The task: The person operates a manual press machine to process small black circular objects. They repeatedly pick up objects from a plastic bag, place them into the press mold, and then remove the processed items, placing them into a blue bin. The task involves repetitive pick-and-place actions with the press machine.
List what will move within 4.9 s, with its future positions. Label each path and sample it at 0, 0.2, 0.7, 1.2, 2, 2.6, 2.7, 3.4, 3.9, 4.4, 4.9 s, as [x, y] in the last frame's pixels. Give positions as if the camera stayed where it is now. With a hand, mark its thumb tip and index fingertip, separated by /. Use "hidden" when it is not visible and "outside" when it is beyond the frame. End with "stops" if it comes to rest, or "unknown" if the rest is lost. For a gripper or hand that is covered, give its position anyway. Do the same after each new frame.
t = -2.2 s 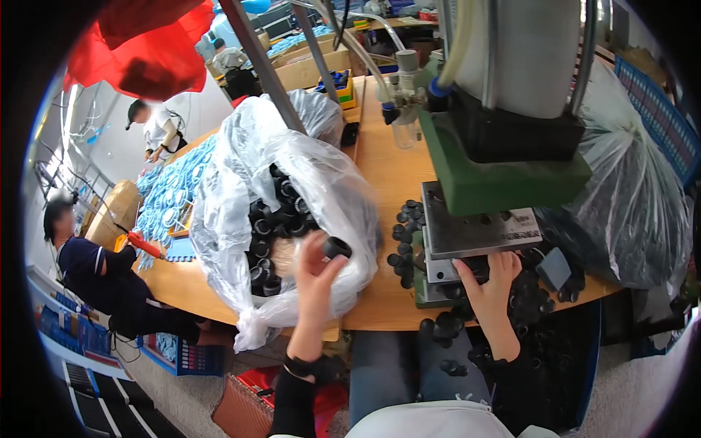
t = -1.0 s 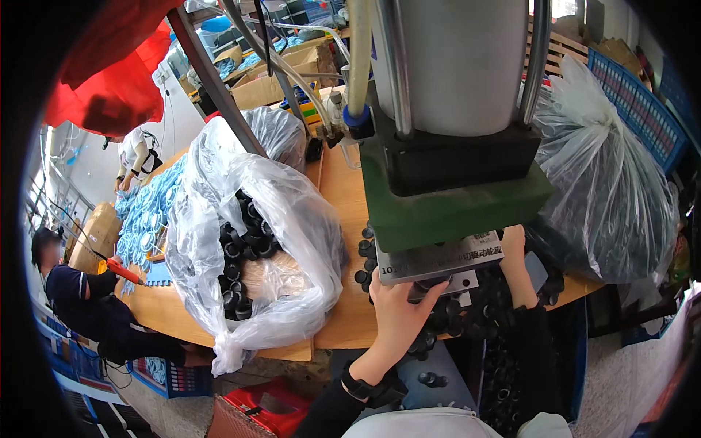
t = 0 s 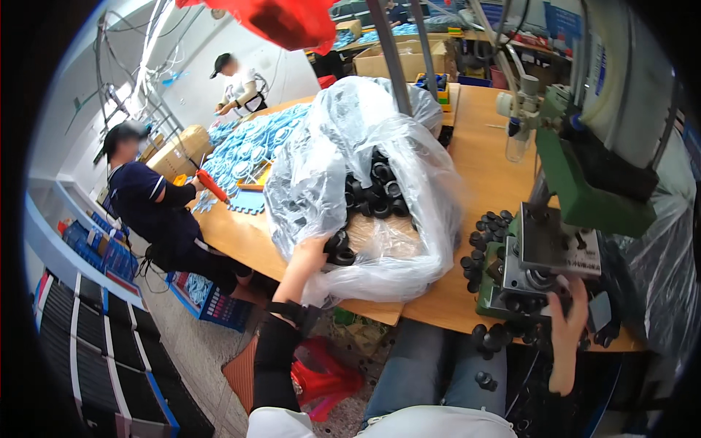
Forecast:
black rubber ring: [539, 278] [558, 278] [577, 309] hidden hidden hidden hidden hidden hidden hidden hidden
black rubber ring: [332, 243] [335, 230] [483, 264] [529, 280] [535, 280] [548, 288] [553, 291] [591, 365] hidden hidden hidden
black rubber ring: hidden hidden hidden hidden hidden [408, 238] [422, 247] [533, 280] [536, 278] [543, 280] [553, 280]
left hand: [328, 255]/[331, 238] [333, 240]/[330, 227] [489, 279]/[489, 249] [544, 286]/[535, 266] [410, 229]/[410, 217] [419, 254]/[394, 226] [435, 264]/[411, 232] [543, 287]/[536, 263] [549, 284]/[540, 262] [491, 296]/[483, 259] [403, 213]/[387, 201]
right hand: [557, 295]/[570, 275] [544, 271]/[555, 255] [568, 314]/[587, 298] [575, 360]/[601, 350] [558, 303]/[577, 280] [535, 291]/[560, 275] [540, 296]/[565, 279] [584, 364]/[601, 358] [588, 319]/[606, 307] [583, 315]/[598, 304] [534, 270]/[550, 259]

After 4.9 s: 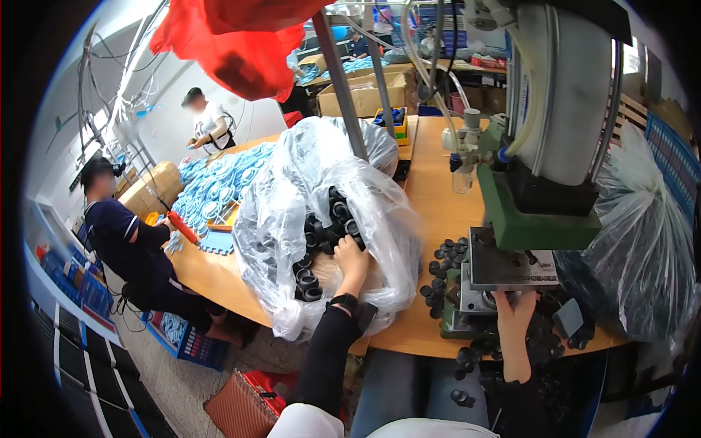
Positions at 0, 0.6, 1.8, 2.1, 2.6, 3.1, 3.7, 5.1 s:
black rubber ring: [512, 297] [556, 360] hidden hidden hidden hidden hidden hidden
black rubber ring: [355, 241] [478, 299] [498, 301] [498, 301] [519, 299] [575, 358] hidden hidden
black rubber ring: hidden hidden hidden [352, 235] [373, 250] [484, 304] [464, 297] [496, 305]
left hand: [365, 247]/[349, 237] [483, 306]/[483, 282] [425, 294]/[418, 280] [356, 243]/[346, 228] [378, 262]/[370, 241] [502, 309]/[493, 287] [480, 309]/[465, 283] [510, 305]/[499, 282]
right hand: [492, 290]/[508, 277] [544, 360]/[566, 346] [549, 320]/[565, 304] [544, 319]/[557, 300] [500, 298]/[517, 284] [565, 358]/[582, 349] [568, 331]/[580, 321] [557, 329]/[569, 317]

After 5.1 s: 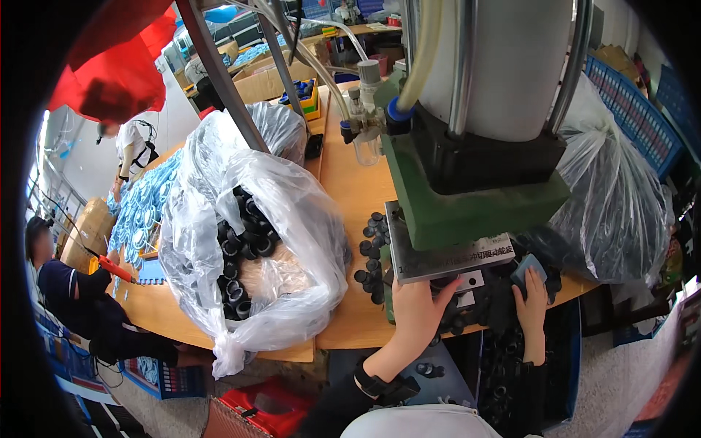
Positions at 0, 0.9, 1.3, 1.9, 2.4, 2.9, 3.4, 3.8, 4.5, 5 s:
black rubber ring: [441, 285] [443, 273] [465, 273] [530, 329] hidden hidden hidden hidden hidden hidden
black rubber ring: hidden [269, 240] [317, 282] [435, 283] [440, 282] hidden hidden hidden hidden hidden
black rubber ring: hidden hidden hidden hidden hidden hidden [391, 336] [405, 291] [426, 283] [468, 311]
left hand: [458, 282]/[440, 259] [279, 250]/[272, 246] [335, 296]/[308, 266] [451, 285]/[441, 266] [444, 310]/[425, 256] [275, 236]/[274, 230] [392, 351]/[386, 320] [437, 291]/[420, 266] [450, 277]/[438, 259] [458, 349]/[436, 297]
right hand: [518, 287]/[530, 272] [470, 273]/[498, 231] [436, 275]/[457, 250] [515, 336]/[539, 319] [509, 280]/[521, 262] [514, 287]/[528, 268] [422, 364]/[421, 324] [516, 282]/[519, 267] [482, 268]/[491, 248] [457, 329]/[480, 290]

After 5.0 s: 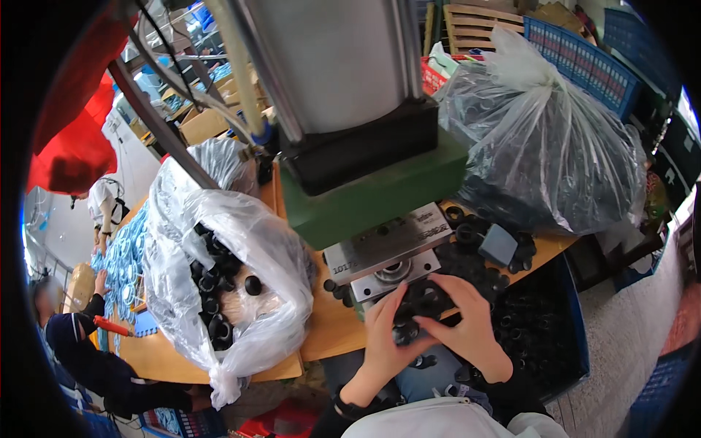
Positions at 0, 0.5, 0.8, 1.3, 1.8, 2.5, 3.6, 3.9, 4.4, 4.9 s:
black rubber ring: [432, 298] [426, 178] [418, 185] [418, 184] [420, 185] [420, 186] hidden hidden hidden hidden
black rubber ring: [253, 285] [253, 285] [253, 285] hidden hidden hidden [250, 295] [348, 299] [390, 276] [393, 273]
left hand: [434, 337]/[394, 291] [319, 353]/[311, 345] [310, 350]/[306, 344] [311, 350]/[307, 346] [314, 350]/[312, 345] [317, 351]/[314, 347] [250, 297]/[241, 281] [358, 311]/[330, 280] [410, 272]/[391, 260] [311, 305]/[283, 287]
right hand: [425, 317]/[438, 274] [422, 187]/[427, 173] [428, 202]/[426, 193] [430, 193]/[427, 191] [427, 205]/[425, 198] [424, 191]/[421, 185] [521, 285]/[521, 271] [461, 311]/[458, 295] [505, 279]/[509, 263] [497, 270]/[501, 247]

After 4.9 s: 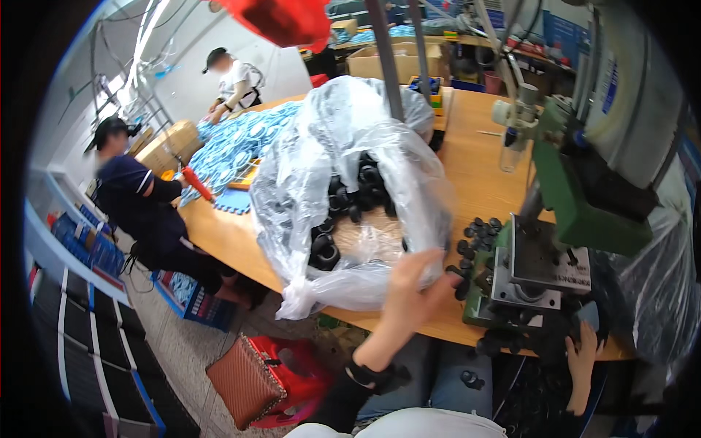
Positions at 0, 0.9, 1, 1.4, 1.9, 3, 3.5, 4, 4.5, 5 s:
black rubber ring: [528, 290] [554, 306] [580, 323] hidden hidden hidden hidden hidden hidden hidden
black rubber ring: hidden [470, 269] [483, 286] [515, 294] [528, 292] [583, 359] hidden hidden hidden hidden
black rubber ring: hidden [352, 243] [352, 243] [352, 243] [352, 243] [515, 293] [526, 290] [526, 290] [534, 293] [585, 358]
black rubber ring: hidden hidden hidden hidden hidden hidden hidden [319, 244] [327, 233] [508, 292]
left hand: [444, 279]/[431, 249] [470, 293]/[467, 254] [503, 301]/[501, 267] [530, 302]/[524, 282] [462, 291]/[451, 253] [526, 296]/[520, 277] [521, 316]/[517, 268] [326, 248]/[315, 242] [335, 234]/[324, 221] [515, 301]/[518, 270]
right hand: [570, 339]/[584, 322] [539, 306]/[566, 292] [565, 326]/[587, 314] [566, 369]/[591, 357] [570, 322]/[587, 307] [570, 360]/[589, 351] [563, 319]/[579, 307] [551, 314]/[564, 293] [519, 288]/[541, 276] [573, 355]/[592, 344]

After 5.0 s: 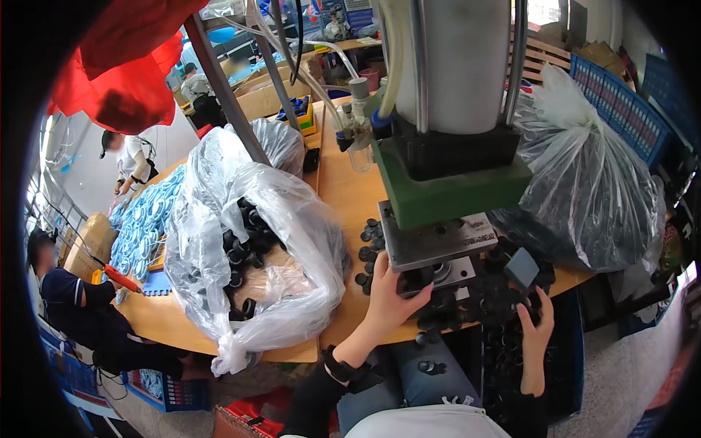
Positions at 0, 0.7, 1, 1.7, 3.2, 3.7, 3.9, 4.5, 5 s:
black rubber ring: [414, 281] [430, 276] [429, 270] [459, 264] hidden hidden hidden hidden hidden
black rubber ring: [249, 308] [249, 308] [249, 308] [251, 304] [429, 278] [429, 277] [429, 277] [445, 270] [523, 299]
black rubber ring: hidden hidden hidden hidden hidden hidden hidden [242, 281] [394, 280]
left hand: [426, 287]/[416, 258] [444, 275]/[429, 259] [448, 279]/[428, 254] [258, 311]/[245, 305] [445, 279]/[427, 261] [439, 297]/[416, 262] [296, 281]/[287, 274] [250, 275]/[246, 277] [412, 282]/[397, 251]
right hand: [521, 308]/[537, 289] [528, 300]/[546, 278] [497, 277]/[508, 261] [439, 264]/[447, 248] [523, 327]/[538, 313] [510, 273]/[521, 260] [508, 276]/[514, 257] [429, 266]/[445, 246] [510, 303]/[529, 282]

